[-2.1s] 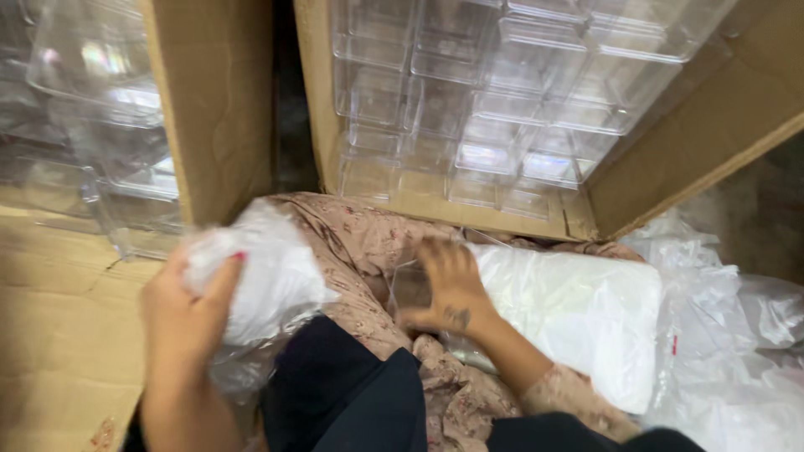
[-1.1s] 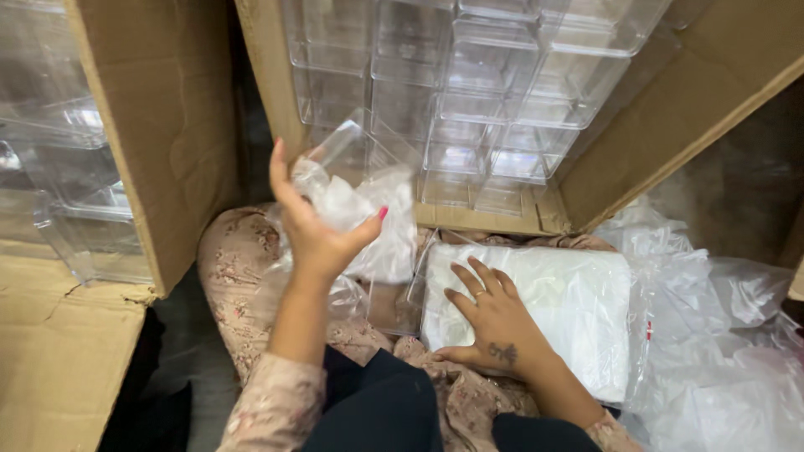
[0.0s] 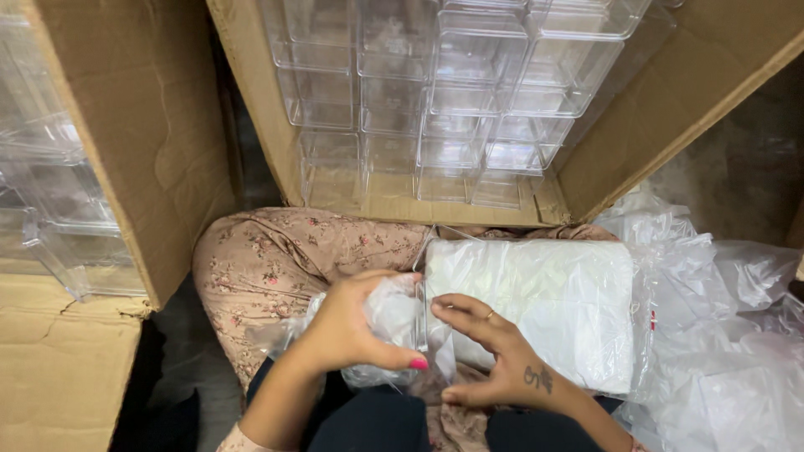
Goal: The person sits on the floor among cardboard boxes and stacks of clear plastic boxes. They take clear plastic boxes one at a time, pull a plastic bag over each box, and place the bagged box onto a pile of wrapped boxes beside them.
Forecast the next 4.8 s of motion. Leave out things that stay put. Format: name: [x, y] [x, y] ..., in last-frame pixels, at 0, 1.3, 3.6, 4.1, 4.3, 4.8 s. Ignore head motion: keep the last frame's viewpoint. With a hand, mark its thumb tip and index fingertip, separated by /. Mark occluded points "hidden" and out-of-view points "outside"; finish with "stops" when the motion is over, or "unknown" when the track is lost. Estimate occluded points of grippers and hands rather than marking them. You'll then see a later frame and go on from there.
bunch of thin plastic bags: [374, 329] [346, 280] [416, 283] [409, 276] stops
clear plastic box: [433, 324] [524, 10] hidden hidden hidden hidden
left hand: [415, 360]/[413, 281] [332, 278]/[327, 241] [455, 270]/[449, 246] [450, 275]/[436, 234] [440, 276]/[428, 238] [413, 254]/[414, 234]
right hand: [448, 401]/[433, 312] [456, 12]/outside unknown

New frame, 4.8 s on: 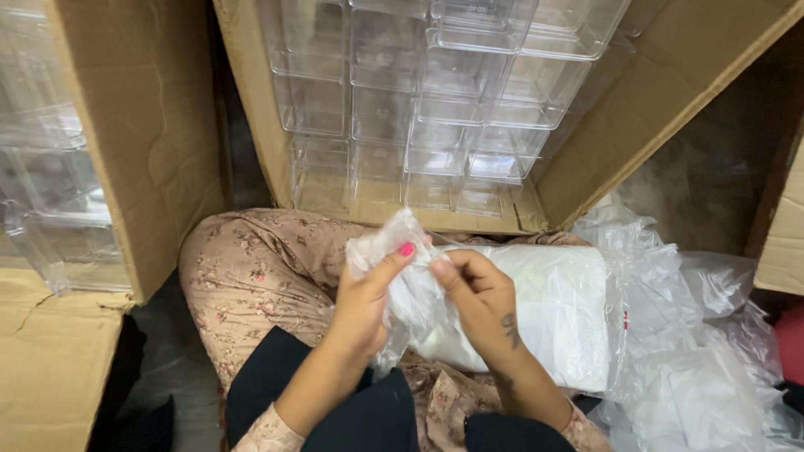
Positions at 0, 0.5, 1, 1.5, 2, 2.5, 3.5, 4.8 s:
bunch of thin plastic bags: [396, 276] [414, 288] [420, 294] [415, 301] [427, 224] [409, 197] [402, 125] [420, 259]
thin translucent plastic bag: hidden hidden hidden hidden [465, 241] [480, 170] [477, 135] [733, 350]
clear plastic box: hidden hidden hidden hidden outside outside [481, 100] hidden
left hand: [403, 254]/[405, 236] [435, 282]/[422, 253] [428, 265]/[413, 261] [446, 298]/[442, 288] [452, 189]/[457, 194] [424, 117]/[428, 120] [451, 84]/[450, 42] [419, 242]/[445, 205]
right hand: [437, 271]/[433, 267] [464, 251]/[461, 240] [472, 263]/[476, 247] [484, 258]/[479, 258] [509, 192]/[488, 196] [586, 92]/[587, 108] [540, 97]/[534, 118] [651, 310]/[689, 285]

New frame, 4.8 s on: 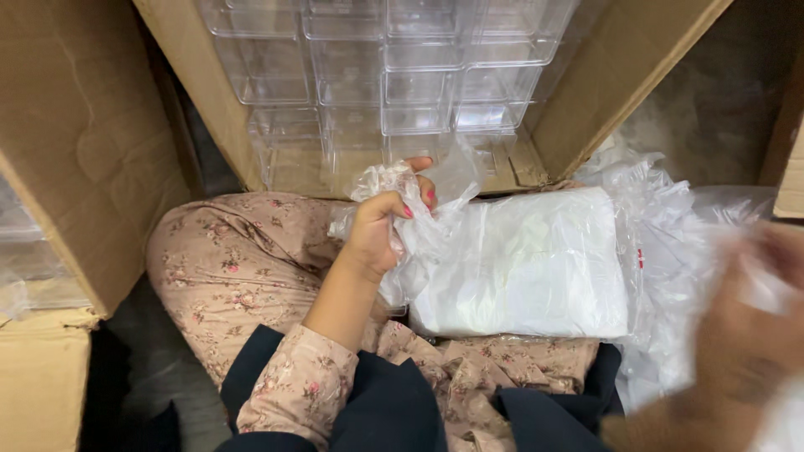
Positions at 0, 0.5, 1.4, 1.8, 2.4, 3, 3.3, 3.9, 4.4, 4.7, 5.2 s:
bunch of thin plastic bags: [408, 226] [394, 228] [389, 245] [386, 251] [396, 273] [426, 188] [421, 192] [371, 249] [396, 261] [408, 260] [404, 271]
thin translucent plastic bag: hidden hidden [423, 230] [421, 230] [437, 233] [446, 120] [458, 139] [445, 225] [456, 275] [731, 343] hidden
clear plastic box: hidden [417, 39] [417, 39] [417, 39] [417, 39] outside [449, 47] [443, 192] [451, 310] hidden hidden
left hand: [405, 208]/[429, 164] [409, 202]/[401, 170] [412, 206]/[404, 195] [412, 204]/[414, 196] [378, 174]/[398, 182] [392, 78]/[429, 83] [405, 88]/[420, 75] [400, 150]/[420, 143] [417, 176]/[416, 164] [409, 195]/[404, 144] [420, 195]/[419, 163]
right hand: [662, 251]/[703, 218] [439, 195]/[439, 192] [433, 199]/[435, 178] [430, 205]/[426, 197] [506, 156]/[497, 168] [469, 6]/outside [519, 35]/[515, 15] [487, 160]/[477, 133] [542, 190]/[520, 204] [713, 272]/[699, 269] [449, 186]/[473, 136]

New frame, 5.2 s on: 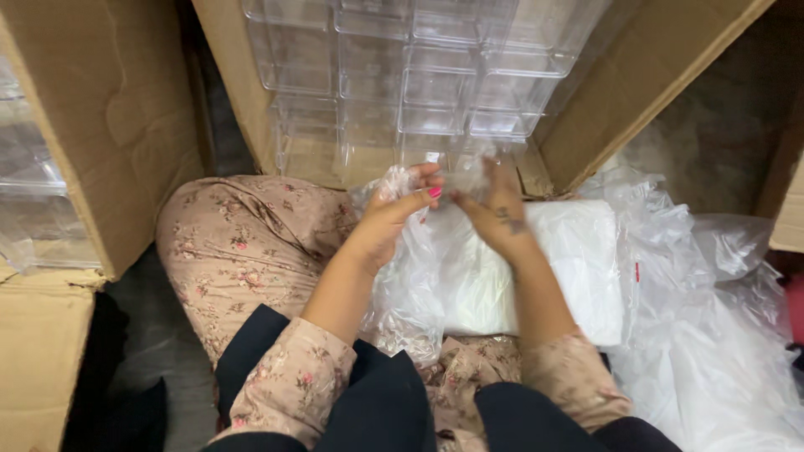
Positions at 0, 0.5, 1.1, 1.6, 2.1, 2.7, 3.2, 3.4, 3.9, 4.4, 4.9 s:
bunch of thin plastic bags: [406, 270] [396, 275] [392, 279] [393, 286] [397, 288] [417, 231] [388, 276] [395, 296] [404, 270] [399, 274] [391, 275]
thin translucent plastic bag: hidden [432, 249] [431, 245] [439, 247] [449, 232] [438, 183] [446, 236] [480, 262] [741, 389] [728, 302] hidden
clear plastic box: hidden [436, 93] [436, 93] [436, 93] [436, 93] [444, 90] [453, 229] [482, 281] [742, 402] hidden hidden
left hand: [428, 197]/[430, 166] [431, 215]/[430, 198] [418, 202]/[421, 186] [421, 192]/[422, 200] [405, 185]/[408, 206] [391, 114]/[420, 112] [418, 161]/[433, 159] [453, 206]/[465, 219] [401, 206]/[404, 150] [417, 194]/[402, 171] [412, 201]/[411, 188]
right hand: [458, 191]/[485, 145] [447, 216]/[439, 186] [458, 194]/[453, 190] [471, 179]/[461, 195] [509, 162]/[501, 187] [447, 110]/[465, 104] [483, 162]/[473, 154] [519, 177]/[508, 174] [748, 303]/[759, 319] [690, 251]/[714, 240] [448, 195]/[445, 191]

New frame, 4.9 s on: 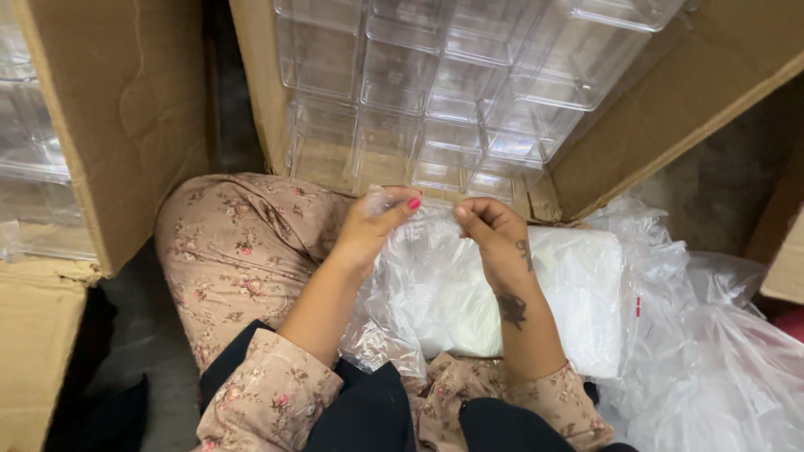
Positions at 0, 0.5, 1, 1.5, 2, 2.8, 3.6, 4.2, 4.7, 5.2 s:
bunch of thin plastic bags: [389, 282] [388, 299] [403, 264] [387, 272] [415, 268] [425, 260] [428, 277] [387, 269] [381, 266] [380, 271]
thin translucent plastic bag: [433, 251] [431, 254] [433, 225] [440, 283] [484, 277] hidden hidden hidden hidden hidden
clear plastic box: [447, 144] [447, 144] [452, 144] [443, 227] [490, 303] hidden hidden hidden hidden hidden
clear plastic box: hidden hidden hidden hidden hidden outside outside [469, 131] [456, 110] [457, 112]
clear plastic box: hidden hidden hidden hidden hidden hidden hidden [463, 165] [444, 174] [452, 170]
left hand: [418, 210]/[418, 197] [401, 188]/[416, 205] [402, 177]/[420, 187] [414, 179]/[409, 186] [428, 210]/[437, 205] [422, 212]/[425, 180] [425, 215]/[427, 203] [387, 189]/[380, 174] [369, 177]/[368, 164] [383, 197]/[370, 179]
right hand: [455, 208]/[453, 204] [473, 200]/[465, 200] [450, 164]/[468, 140] [468, 197]/[465, 181] [555, 204]/[530, 197] [665, 230]/[723, 196] outside [425, 148]/[501, 135] [428, 158]/[470, 130] [411, 197]/[415, 178]

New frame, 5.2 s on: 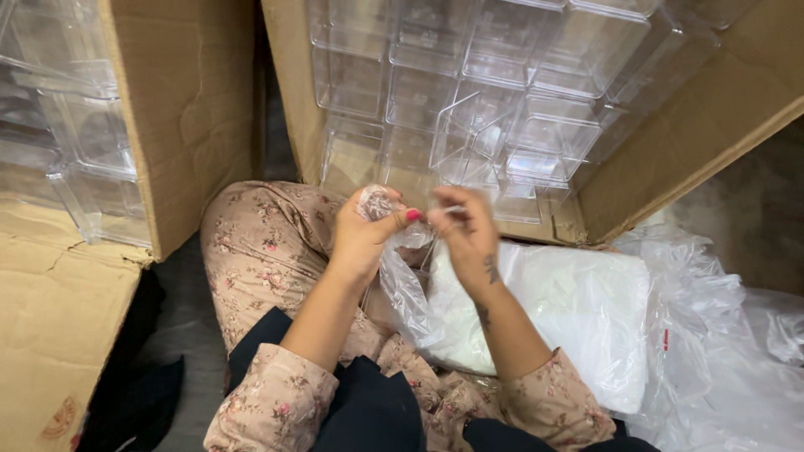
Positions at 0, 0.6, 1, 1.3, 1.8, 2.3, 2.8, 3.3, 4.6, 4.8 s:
bunch of thin plastic bags: [402, 282] [423, 287] [442, 278] [454, 242] [459, 294] [495, 313] [608, 404] outside hidden hidden
clear plastic box: [475, 132] [475, 132] [475, 132] [480, 162] [484, 224] [511, 288] [594, 402] outside hidden hidden
left hand: [410, 212]/[398, 195] [417, 196]/[421, 214] [426, 174]/[425, 185] [447, 153]/[445, 148] [457, 202]/[478, 184] [502, 284]/[504, 275] [478, 227]/[471, 218] [522, 321]/[513, 317] [504, 309]/[504, 290] [508, 318]/[516, 300]
right hand: [436, 214]/[441, 196] [447, 227]/[439, 233] [515, 186]/[527, 208] [515, 166]/[522, 157] [536, 190]/[523, 171] [594, 199]/[560, 218] [638, 407]/[624, 386] outside [523, 347]/[535, 306] [523, 350]/[535, 311]

